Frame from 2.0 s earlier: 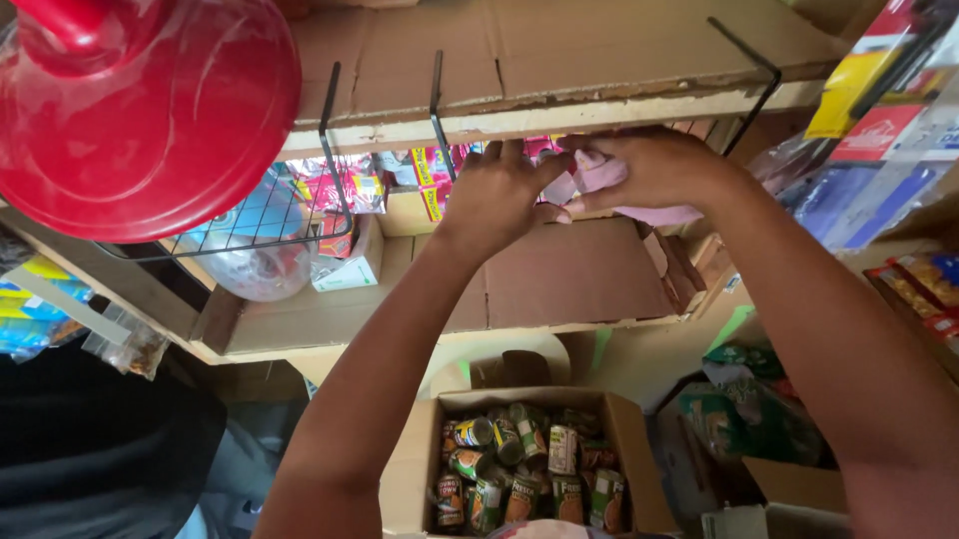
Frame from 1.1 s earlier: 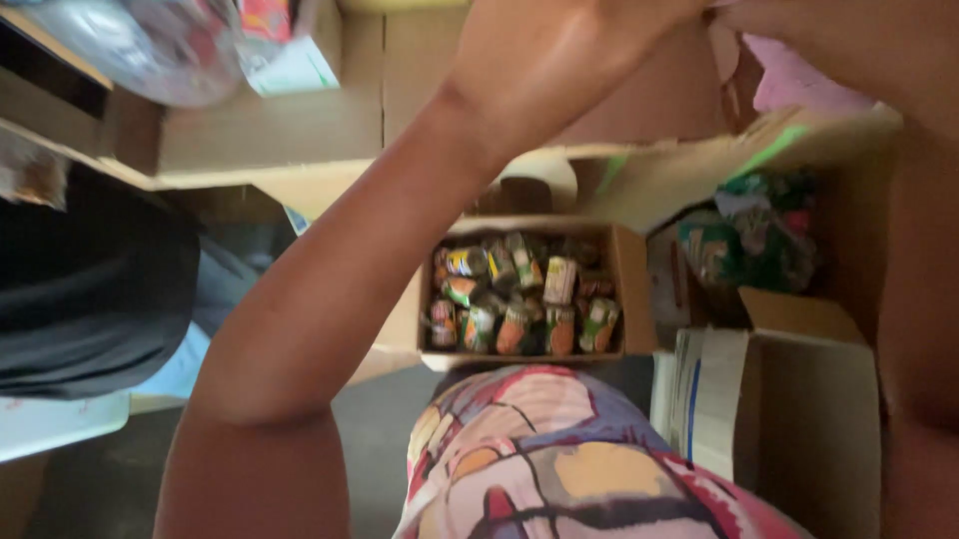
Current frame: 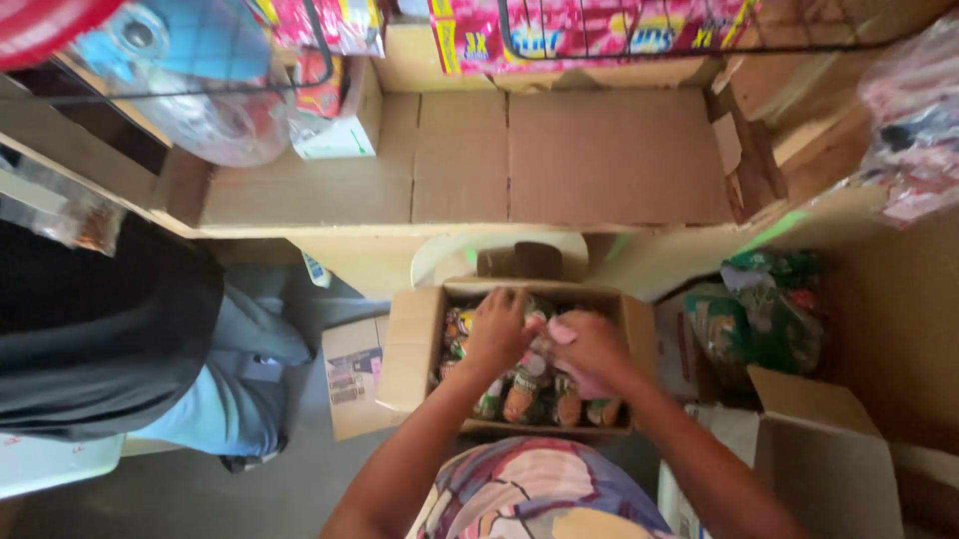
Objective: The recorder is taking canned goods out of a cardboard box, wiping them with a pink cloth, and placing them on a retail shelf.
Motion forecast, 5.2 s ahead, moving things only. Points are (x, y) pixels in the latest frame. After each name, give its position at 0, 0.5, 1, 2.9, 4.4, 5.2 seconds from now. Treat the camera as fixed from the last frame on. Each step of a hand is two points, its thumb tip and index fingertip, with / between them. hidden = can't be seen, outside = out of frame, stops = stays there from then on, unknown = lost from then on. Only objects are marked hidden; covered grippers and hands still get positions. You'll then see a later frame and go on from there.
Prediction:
pink cloth: (557, 335) outside hidden (766, 211) (556, 338) (602, 372)
small jar with yellow lid: hidden hidden hidden (678, 198) (534, 354) (585, 364)
small jar with yellow lid: hidden hidden hidden (610, 187) (505, 301) (520, 296)
left hand: (539, 326)/(526, 285) outside outside (607, 224)/(590, 173) (545, 369)/(537, 325) (576, 390)/(588, 339)
right hand: (547, 344)/(555, 324) outside outside (720, 264)/(689, 188) (544, 343)/(525, 319) (597, 332)/(577, 335)

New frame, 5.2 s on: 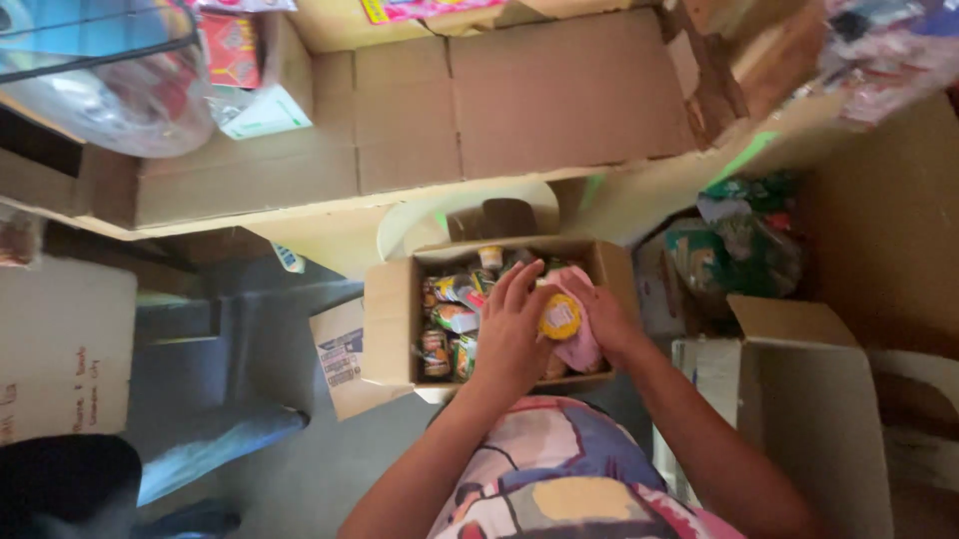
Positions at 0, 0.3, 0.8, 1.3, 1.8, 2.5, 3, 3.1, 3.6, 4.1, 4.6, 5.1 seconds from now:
pink cloth: (578, 322) (572, 278) (418, 201) (257, 169) (466, 214) (519, 261) (529, 239) (540, 240) (551, 261) (468, 225) (256, 168) (253, 151)
small jar with yellow lid: (559, 316) (539, 296) (322, 203) (217, 143) (225, 136) stops
small jar with yellow lid: (490, 256) (490, 256) hidden hidden hidden (492, 253) (516, 263) (522, 265) (525, 264) (425, 223) (213, 138) (211, 125)
left hand: (551, 343)/(556, 291) (528, 319)/(529, 275) (352, 219)/(298, 188) (244, 154)/(192, 135) (392, 234)/(371, 214) (497, 246)/(463, 250) (528, 272)/(523, 237) (523, 279)/(518, 240) (522, 283)/(525, 237) (431, 246)/(402, 209) (235, 148)/(175, 126) (230, 128)/(172, 116)
right hand: (570, 283)/(551, 288) (572, 269)/(563, 274) (401, 184)/(413, 187) (251, 167)/(230, 136) (447, 208)/(443, 190) (512, 254)/(526, 232) (519, 238)/(525, 225) (544, 227)/(549, 232) (552, 240)/(547, 237) (468, 218)/(466, 211) (263, 165)/(206, 119) (246, 143)/(199, 95)

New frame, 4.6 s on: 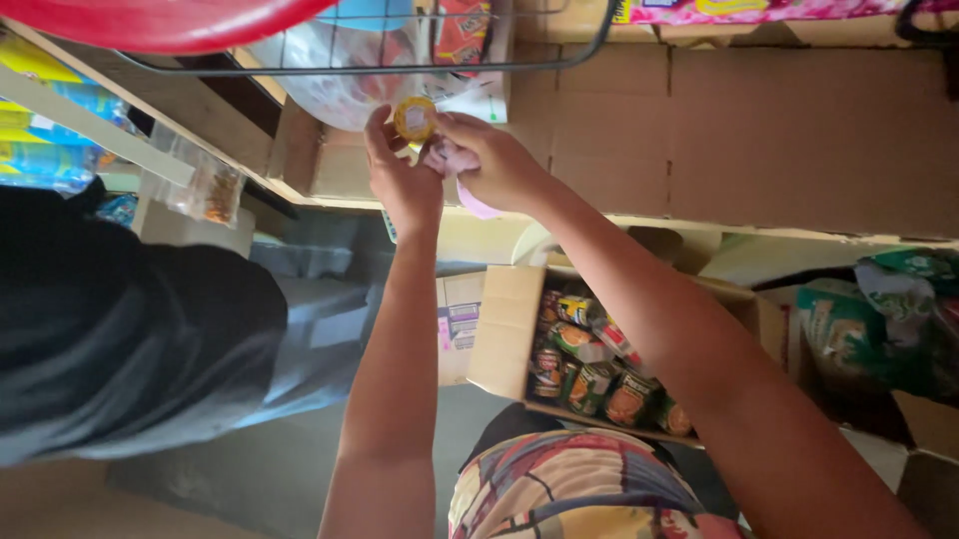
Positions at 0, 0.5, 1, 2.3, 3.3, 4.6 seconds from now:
pink cloth: (458, 169) (459, 149) (634, 314) (723, 345) (599, 217) (633, 233)
small jar with yellow lid: (415, 120) (416, 106) (414, 95) stops
small bottle with black cap and red label: hidden hidden hidden (697, 363) (573, 188) (449, 93)
left hand: (437, 138)/(391, 106) (440, 118)/(393, 97) (540, 249)/(513, 231) (707, 382)/(705, 339) (574, 217)/(562, 172) (548, 240)/(515, 215)
right hand: (463, 166)/(430, 110) (453, 138)/(428, 81) (621, 322)/(593, 291) (725, 336)/(740, 308) (574, 219)/(604, 170) (606, 231)/(646, 184)

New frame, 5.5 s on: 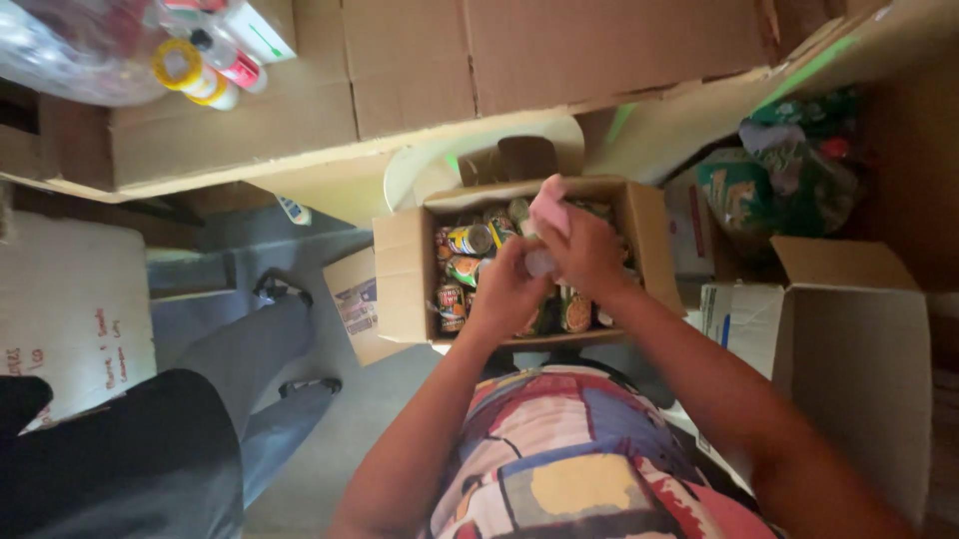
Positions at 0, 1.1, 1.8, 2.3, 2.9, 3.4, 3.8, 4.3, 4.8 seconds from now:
pink cloth: (548, 210) (570, 224) (484, 198) (307, 126) (296, 140) (588, 235) (576, 235) (575, 246) (562, 228)
small bottle with black cap and red label: (536, 255) (536, 220) (426, 184) (258, 92) (229, 91) stops
small bottle with black cap and red label: hidden hidden hidden hidden hidden (545, 251) (546, 243) (547, 230) (531, 214)
left hand: (545, 275)/(541, 248) (538, 248)/(524, 200) (439, 198)/(405, 169) (281, 121)/(245, 104) (239, 133)/(202, 131) (551, 273)/(542, 232) (564, 263)/(562, 245) (552, 242)/(546, 206) (541, 229)/(527, 190)
right hand: (538, 226)/(545, 208) (555, 212)/(538, 192) (476, 193)/(468, 151) (288, 128)/(271, 95) (288, 148)/(258, 101) (564, 223)/(586, 213) (575, 252)/(587, 234) (576, 208)/(556, 215) (559, 204)/(550, 203)

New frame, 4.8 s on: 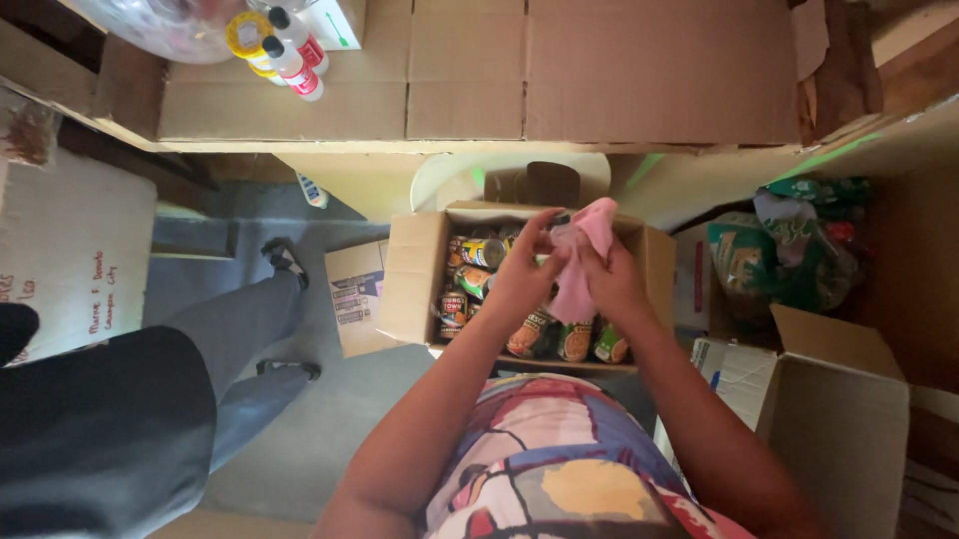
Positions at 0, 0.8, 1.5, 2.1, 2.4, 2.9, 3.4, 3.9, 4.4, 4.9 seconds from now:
pink cloth: (584, 258) (382, 88) (356, 50) (521, 250) (534, 282) (567, 246) (566, 249) (586, 255) (553, 208) (368, 104)
small bottle with black cap and red label: (563, 240) (341, 61) (317, 26) (328, 22) stops
small bottle with black cap and red label: (504, 282) (504, 282) (504, 282) (519, 270) (528, 264) (543, 253) (542, 232) (559, 234) (478, 200) (320, 62)
left hand: (566, 255)/(559, 214) (353, 100)/(323, 58) (348, 85)/(323, 49) (499, 245)/(497, 229) (508, 287)/(508, 279) (537, 263)/(530, 253) (547, 256)/(559, 254) (547, 242)/(569, 245) (475, 212)/(484, 205) (337, 94)/(317, 57)
right hand: (587, 234)/(576, 231) (356, 88)/(357, 47) (336, 60)/(333, 36) (498, 245)/(510, 219) (527, 263)/(533, 278) (574, 218)/(550, 219) (567, 240)/(551, 227) (575, 268)/(573, 230) (536, 219)/(537, 194) (355, 100)/(337, 63)

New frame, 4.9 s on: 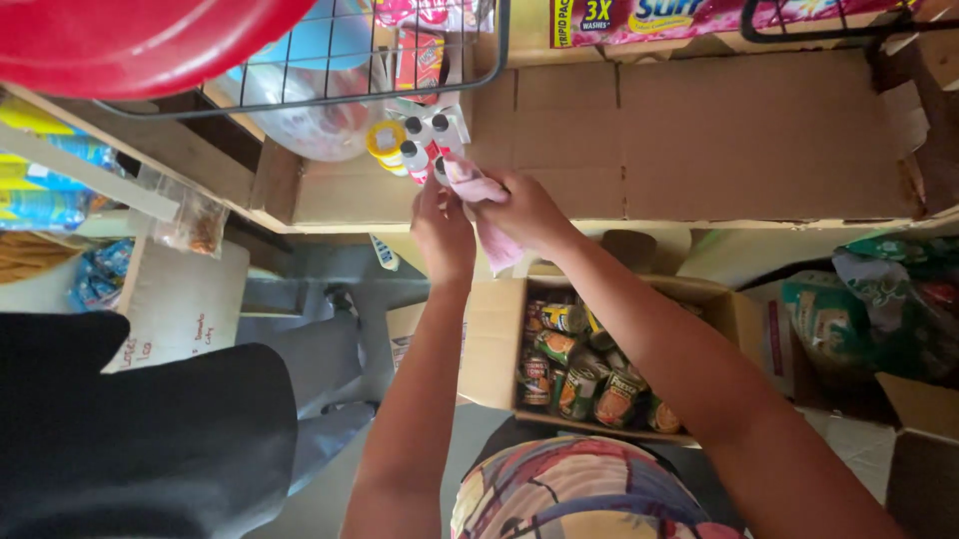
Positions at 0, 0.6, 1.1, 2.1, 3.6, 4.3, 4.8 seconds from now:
pink cloth: (484, 207) (487, 205) (712, 296) (701, 298) (630, 266) (466, 193) (459, 196)
small bottle with black cap and red label: (445, 172) (442, 162) (436, 154) stops
small bottle with black cap and red label: (651, 303) (651, 303) (651, 303) (638, 291) (582, 240) (398, 193) (388, 174)
left hand: (452, 195)/(439, 166) (452, 185)/(434, 181) (641, 308)/(629, 281) (649, 299)/(630, 271) (595, 261)/(581, 241) (417, 207)/(389, 194) (406, 190)/(376, 180)
right hand: (474, 204)/(460, 174) (473, 206)/(464, 182) (692, 295)/(687, 290) (703, 296)/(700, 295) (640, 257)/(646, 224) (470, 180)/(469, 169) (455, 179)/(455, 167)

